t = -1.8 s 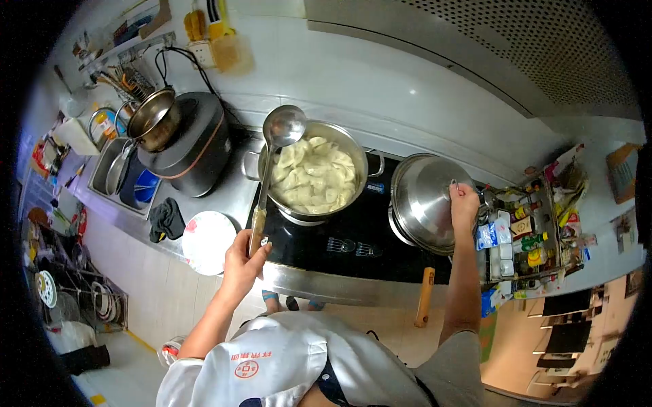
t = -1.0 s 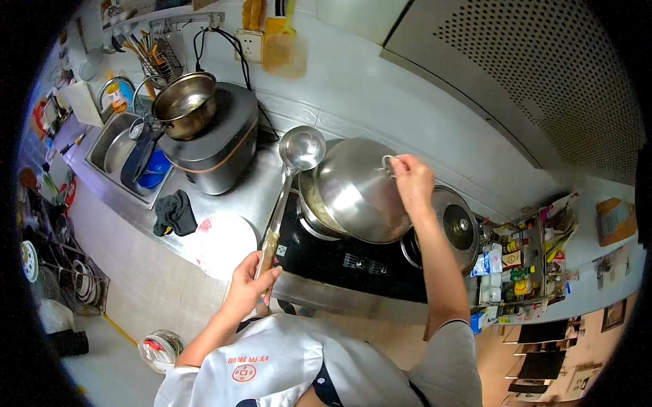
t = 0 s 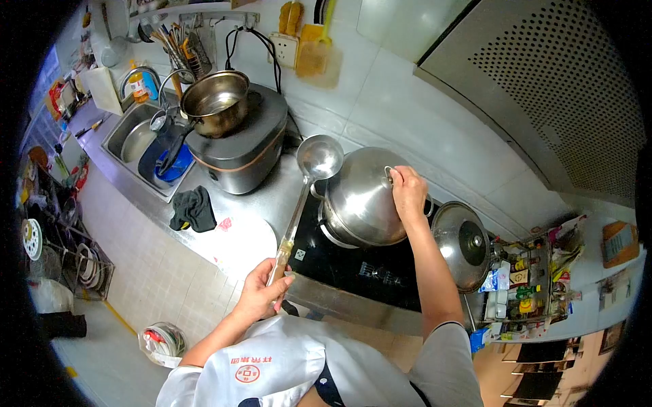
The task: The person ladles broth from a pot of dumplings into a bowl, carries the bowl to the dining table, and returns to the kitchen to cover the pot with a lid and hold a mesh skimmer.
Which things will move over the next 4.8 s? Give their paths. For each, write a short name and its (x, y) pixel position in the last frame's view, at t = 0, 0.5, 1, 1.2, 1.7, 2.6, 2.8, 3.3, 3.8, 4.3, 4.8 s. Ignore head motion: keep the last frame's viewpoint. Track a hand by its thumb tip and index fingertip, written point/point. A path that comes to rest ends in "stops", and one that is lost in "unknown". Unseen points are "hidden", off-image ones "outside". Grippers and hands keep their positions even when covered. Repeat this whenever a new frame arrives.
steel ladle: (303, 198) (310, 198) (319, 195) (346, 204) (386, 232) stops
domed steel pot lid: (370, 196) (370, 196) (375, 197) (384, 202) stops
left hand: (292, 280)/(289, 271) (297, 279)/(295, 270) (303, 277)/(300, 269) (325, 285)/(321, 278) (347, 311)/(350, 297) (351, 311)/(350, 297) stops
right hand: (394, 171)/(397, 172) (393, 170)/(395, 174) (398, 178)/(401, 173) (355, 261)/(357, 250) (340, 311)/(338, 286) stops

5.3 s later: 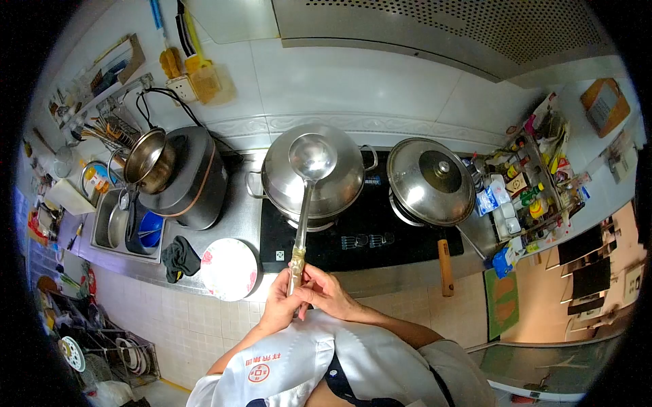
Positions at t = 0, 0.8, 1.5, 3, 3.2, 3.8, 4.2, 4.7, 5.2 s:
steel ladle: (306, 203) (300, 203) (229, 211) (216, 212) (217, 212) (226, 209) (249, 210) (253, 211) (273, 209)
left hand: (308, 288)/(306, 278) (304, 286)/(302, 276) (253, 282)/(251, 277) (242, 280)/(239, 275) (242, 279)/(241, 275) (249, 278)/(246, 274) (264, 284)/(262, 277) (270, 291)/(266, 286) (284, 291)/(280, 284)
right hand: (297, 291)/(289, 271) (294, 286)/(288, 272) (305, 140)/(309, 138) (309, 137)/(312, 136) (308, 138)/(311, 136) (305, 141)/(308, 137) (344, 223)/(345, 215) (349, 254)/(348, 240) (344, 279)/(347, 275)

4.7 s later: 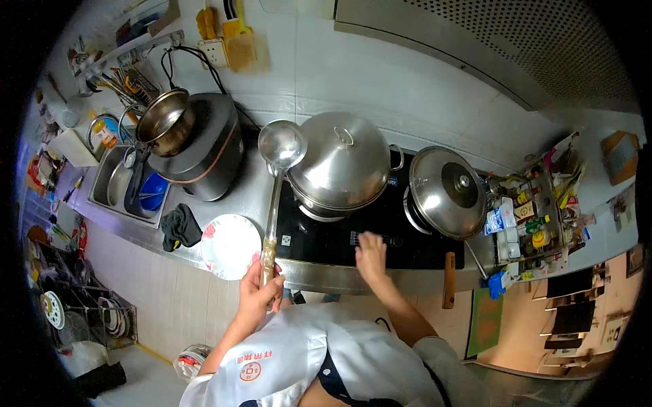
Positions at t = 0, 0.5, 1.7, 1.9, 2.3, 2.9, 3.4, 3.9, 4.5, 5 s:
steel ladle: (276, 193) (299, 195) (309, 198) (309, 199) (309, 199) (304, 195) (309, 196) stops
left hand: (281, 279)/(278, 274) (296, 282)/(294, 274) (303, 281)/(301, 273) stops
right hand: (358, 251)/(359, 236) (347, 274)/(350, 271) (349, 255)/(350, 254) (368, 241)/(369, 235) (364, 239)/(364, 230) (301, 273)/(300, 260) (302, 274)/(300, 261) unknown

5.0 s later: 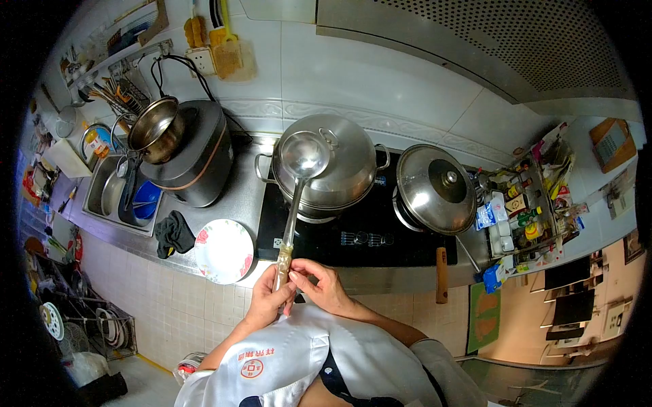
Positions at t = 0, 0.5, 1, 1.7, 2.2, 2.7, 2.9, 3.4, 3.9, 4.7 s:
steel ladle: (295, 199) (296, 201) (296, 201) (297, 199) (291, 201) (291, 201) (290, 199) (288, 197) (278, 196) (240, 195)
domed steel pot lid: (328, 164) (328, 164) (328, 164) (328, 164) (328, 164) (328, 164) (328, 164) (328, 164) (328, 164) (374, 122)
left hand: (294, 283)/(295, 271) (296, 285)/(295, 273) (295, 284)/(296, 273) (298, 281)/(298, 272) (294, 281)/(292, 275) (297, 282)/(295, 275) (298, 281)/(295, 275) (297, 280)/(293, 272) (287, 277)/(284, 271) (256, 268)/(254, 264)
right hand: (293, 277)/(290, 265) (293, 278)/(291, 267) (294, 277)/(291, 265) (295, 274)/(293, 263) (364, 239)/(367, 232) (361, 244)/(365, 230) (361, 244)/(364, 230) (361, 243)/(364, 231) (362, 176)/(366, 171) (407, 87)/(407, 89)

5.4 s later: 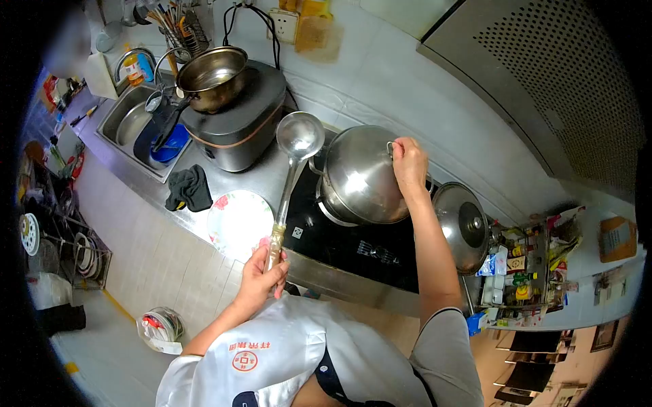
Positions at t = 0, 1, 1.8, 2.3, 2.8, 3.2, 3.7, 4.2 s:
steel ladle: (288, 183) hidden (318, 194) (347, 209) (333, 219) (278, 229) (113, 254) (69, 235)
right hand: (397, 144)/(398, 143) (394, 145)/(396, 144) (411, 162)/(414, 163) (383, 256)/(376, 248) (379, 250)/(389, 241) (299, 284)/(293, 281) (138, 313)/(139, 316) (86, 278)/(88, 279)

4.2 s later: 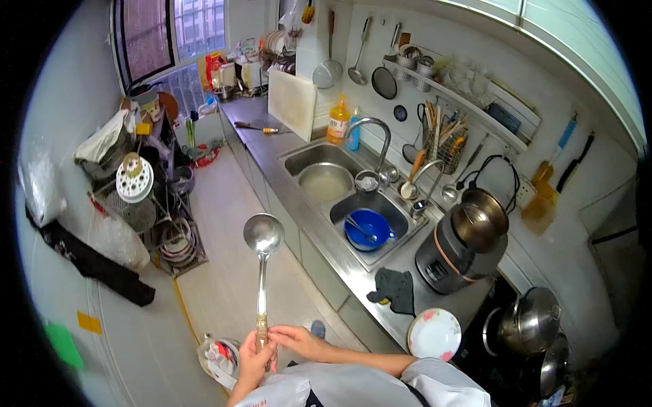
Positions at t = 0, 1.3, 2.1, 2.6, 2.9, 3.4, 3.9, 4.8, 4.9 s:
steel ladle: (263, 275) (247, 129) (283, 81) (287, 70) (290, 68) (290, 72) (308, 114) (412, 308) (428, 316)
wire mesh skimmer with wooden handle: (328, 66) (328, 66) (337, 53) (340, 55) (348, 51) (342, 49) (306, 125) (314, 402) outside
left hand: (274, 343)/(271, 337) (228, 159)/(228, 158) (252, 102)/(256, 101) (260, 89)/(263, 89) (264, 87)/(267, 87) (263, 90)/(266, 90) (267, 127)/(273, 128) (352, 293)/(355, 296) (374, 306)/(375, 309)
right hand: (273, 336)/(264, 333) (298, 94)/(300, 95) (330, 53)/(337, 50) (336, 46)/(342, 48) (343, 44)/(349, 46) (338, 41)/(344, 42) (312, 89)/(317, 93) (329, 402)/outside outside

